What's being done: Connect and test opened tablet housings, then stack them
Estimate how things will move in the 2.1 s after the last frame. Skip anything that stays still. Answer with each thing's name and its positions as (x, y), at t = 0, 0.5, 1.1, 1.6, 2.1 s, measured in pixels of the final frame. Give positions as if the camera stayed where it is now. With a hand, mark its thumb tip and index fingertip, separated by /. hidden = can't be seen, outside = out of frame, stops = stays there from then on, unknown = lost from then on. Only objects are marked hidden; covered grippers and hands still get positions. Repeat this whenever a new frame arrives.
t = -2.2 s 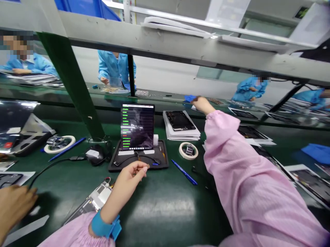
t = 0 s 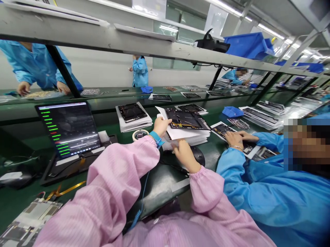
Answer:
opened black tablet housing on white foam sheet: (186, 119) (146, 163) (113, 190) (156, 159) (119, 192)
orange flex test cable: (72, 188) (72, 188) (85, 181) (95, 176) (91, 162)
left hand: (173, 119)/(170, 119) (103, 163)/(108, 156) (71, 178)/(84, 167) (78, 180)/(79, 173) (79, 170)/(81, 170)
right hand: (172, 143)/(172, 139) (181, 140)/(179, 138) (162, 153)/(160, 153) (165, 145)/(166, 145) (143, 160)/(145, 162)

